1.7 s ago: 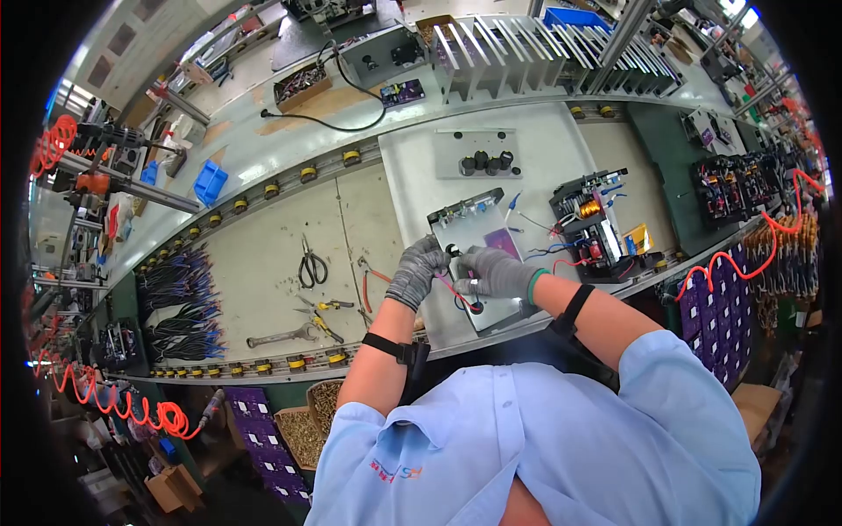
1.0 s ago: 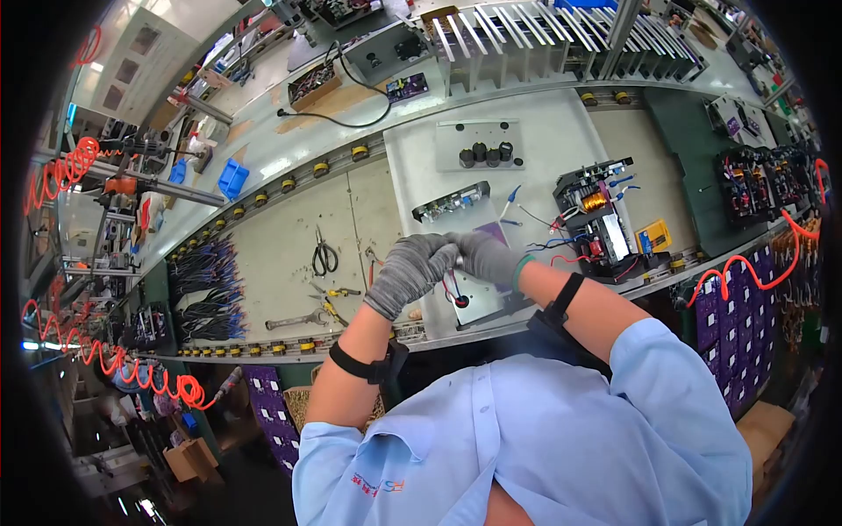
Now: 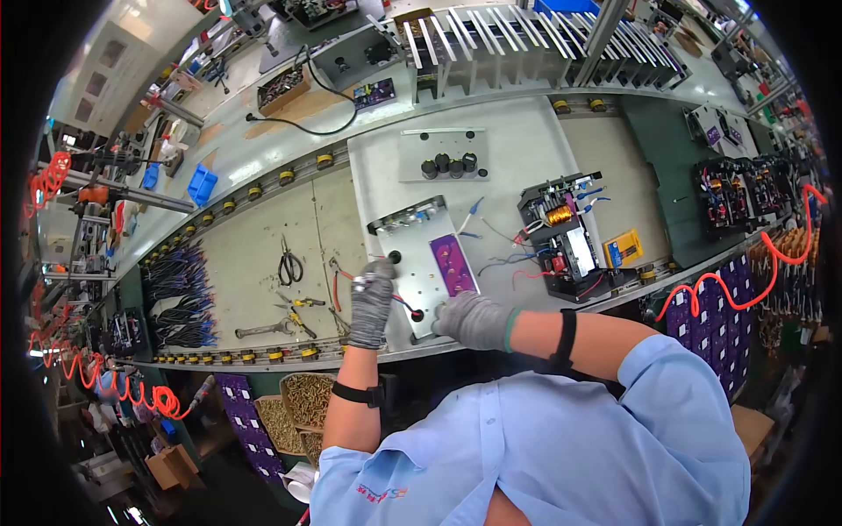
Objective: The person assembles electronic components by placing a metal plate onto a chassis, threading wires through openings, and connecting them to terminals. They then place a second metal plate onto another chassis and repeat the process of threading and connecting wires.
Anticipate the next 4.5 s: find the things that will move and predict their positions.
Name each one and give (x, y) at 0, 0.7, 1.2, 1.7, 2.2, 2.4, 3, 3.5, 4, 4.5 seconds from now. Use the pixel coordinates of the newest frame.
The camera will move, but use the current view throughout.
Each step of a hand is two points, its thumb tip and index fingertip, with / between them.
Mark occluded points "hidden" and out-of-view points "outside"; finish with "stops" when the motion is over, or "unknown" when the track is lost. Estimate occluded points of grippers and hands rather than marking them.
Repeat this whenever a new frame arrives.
metal plate with purple circuit board: (443, 155) (443, 155) (463, 142) (598, 175) (489, 253) (484, 250) (368, 92) (177, 340) (536, 268) (543, 248)
black chassis with copper coil: (564, 235) (564, 235) (564, 235) (564, 235) (566, 239) (568, 241) (576, 241) (583, 242) (595, 240) (595, 240)
left hand: (391, 264)/(392, 272) (403, 166)/(388, 153) (456, 143)/(450, 132) (576, 175)/(539, 137) (473, 242)/(452, 234) (469, 237)/(443, 230) (359, 73)/(342, 76) (146, 323)/(137, 314) (517, 266)/(505, 256) (530, 240)/(505, 231)
right hand: (458, 332)/(446, 328) (512, 311)/(503, 290) (584, 242)/(587, 210) (634, 214)/(602, 186) (588, 305)/(583, 297) (580, 304)/(577, 298) (583, 310)/(585, 304) (587, 310)/(586, 304) (598, 282)/(591, 273) (607, 280)/(596, 269)

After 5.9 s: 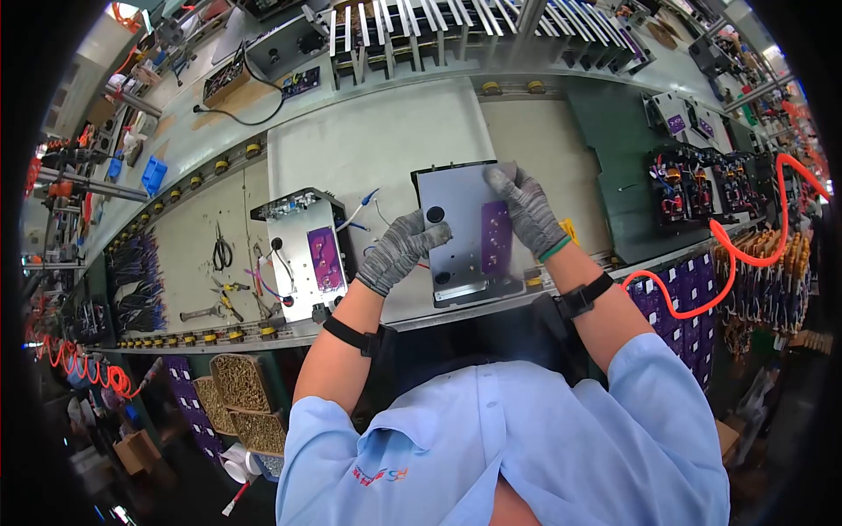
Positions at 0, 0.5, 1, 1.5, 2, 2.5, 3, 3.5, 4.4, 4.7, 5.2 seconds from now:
red and blue wires: (402, 256) (402, 256) (402, 256) (402, 256) (402, 256) (396, 268) (403, 261) (393, 255) (389, 295) (393, 269) (406, 274)
left hand: (448, 233)/(450, 225) (444, 155)/(441, 151) (458, 160)/(443, 164) (443, 178)/(441, 172) (432, 252)/(422, 257) (422, 283)/(417, 284) (407, 265)/(410, 261) (400, 239)/(406, 241) (395, 288)/(410, 286) (431, 275)/(434, 266) (433, 285)/(430, 273)
right hand: (489, 174)/(486, 169) (479, 167)/(482, 175) (465, 192)/(474, 192) (467, 189)/(474, 192) (478, 203)/(486, 208) (481, 208)/(491, 201) (410, 251)/(410, 242) (401, 238)/(405, 230) (399, 247)/(396, 239) (382, 289)/(381, 273) (411, 268)/(401, 262)

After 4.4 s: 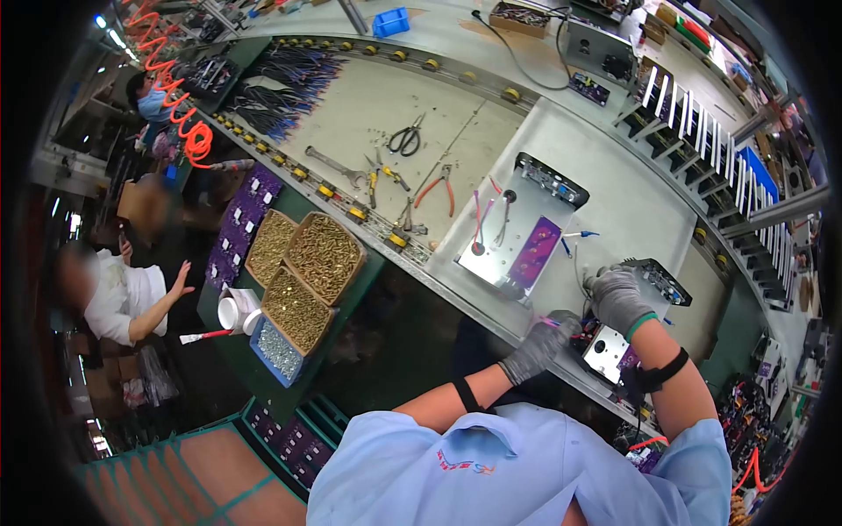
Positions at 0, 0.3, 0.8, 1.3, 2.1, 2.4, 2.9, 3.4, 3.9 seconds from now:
red and blue wires: (559, 323) (593, 317) (606, 336) (619, 343) (621, 346) (621, 350) (600, 345) (601, 351) (594, 355)
left hand: (573, 325)/(576, 331) (598, 338)/(602, 333) (610, 351)/(608, 339) (605, 346)/(601, 342) (606, 345)/(603, 337) (612, 346)/(607, 339) (582, 334)/(581, 330) (594, 350)/(591, 347) (590, 355)/(592, 353)
right hand: (597, 298)/(597, 289) (590, 326)/(597, 313) (613, 328)/(609, 317) (628, 336)/(629, 332) (616, 351)/(618, 354) (615, 345)/(613, 346) (601, 371)/(608, 363) (600, 386)/(599, 376) (602, 375)/(598, 368)

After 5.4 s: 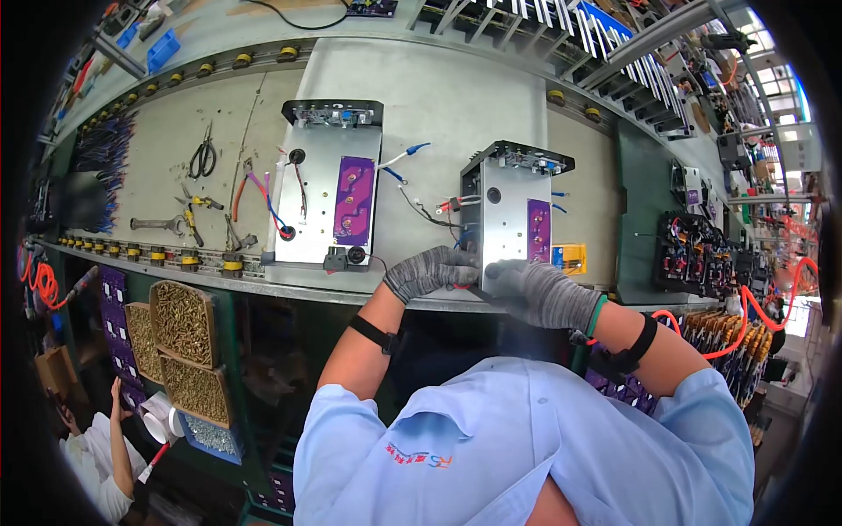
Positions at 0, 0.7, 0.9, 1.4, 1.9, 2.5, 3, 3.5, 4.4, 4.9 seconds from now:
metal plate with purple circuit board: (517, 224) (510, 226) (508, 228) (511, 239) (517, 216) (514, 224) (515, 219) (526, 239) (525, 225) (517, 221)
red and blue wires: (470, 283) hidden hidden hidden hidden hidden hidden hidden (502, 254) hidden
left hand: (475, 277)/(480, 274) (475, 276)/(485, 271) (475, 279)/(486, 273) (479, 285)/(484, 272) (487, 273)/(489, 264) (471, 276)/(476, 258) (482, 268)/(476, 265) (470, 271)/(466, 262) (510, 231)/(502, 231) (446, 229)/(448, 233)
right hand: (504, 304)/(494, 284) (508, 318)/(504, 294) (508, 319)/(507, 299) (506, 330)/(513, 303) (491, 272)/(501, 260) (496, 284)/(507, 281) (495, 275)/(500, 279) (536, 261)/(527, 271) (508, 305)/(508, 294) (502, 300)/(500, 293)

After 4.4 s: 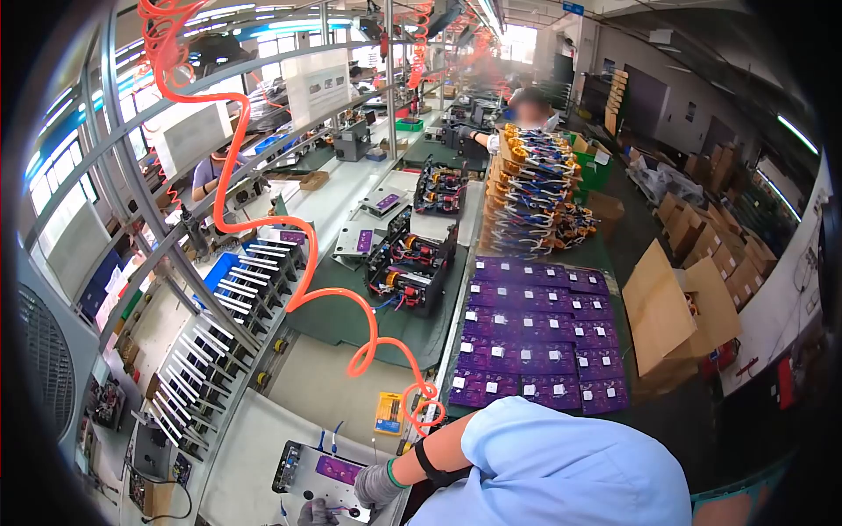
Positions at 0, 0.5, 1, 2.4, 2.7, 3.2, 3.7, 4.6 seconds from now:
dark wires with white connector: (324, 520) (324, 520) (324, 520) (324, 520) (324, 520) (295, 514) (288, 507) (310, 503)
left hand: (321, 506)/(324, 505) (333, 516)/(337, 514) outside/(328, 517) outside (331, 517)/(342, 515) (294, 513)/(297, 507) (297, 511)/(297, 505) (307, 501)/(314, 499)
right hand: (381, 506)/(375, 503) (381, 505)/(377, 503) (368, 503)/(368, 503) (381, 505)/(375, 501) (374, 511)/(365, 506) (344, 524)/(339, 521) (291, 508)/(287, 501) (326, 504)/(321, 486)

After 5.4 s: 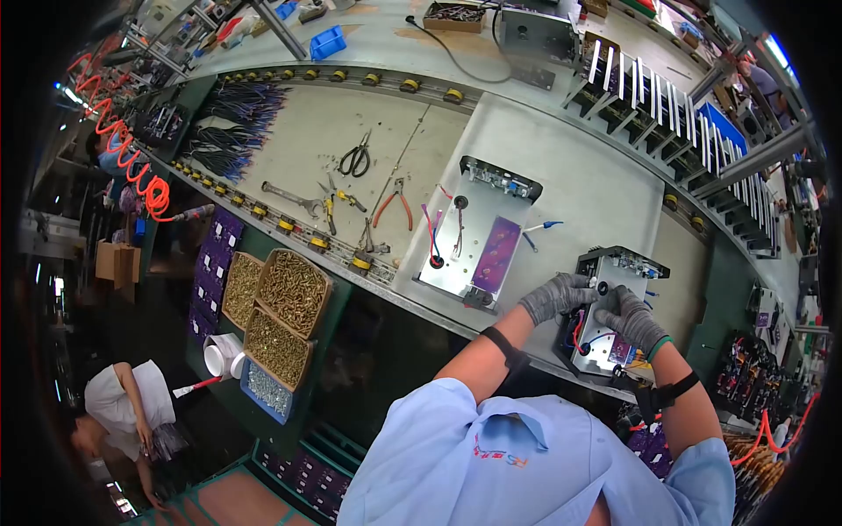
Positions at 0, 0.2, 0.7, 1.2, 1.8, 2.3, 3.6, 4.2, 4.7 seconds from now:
left hand: (597, 290)/(595, 294) (601, 296)/(602, 288) (604, 289)/(600, 297) (559, 249)/(568, 260) (590, 280)/(585, 284) (591, 291)/(590, 289) (602, 292)/(601, 287) (579, 281)/(581, 278) (577, 274)/(574, 280)
right hand: (598, 317)/(609, 291) (597, 319)/(607, 293) (595, 316)/(606, 293) (619, 281)/(612, 296) (620, 308)/(613, 314) (605, 318)/(603, 322) (604, 324)/(600, 325) (603, 313)/(602, 314) (599, 284)/(602, 287)

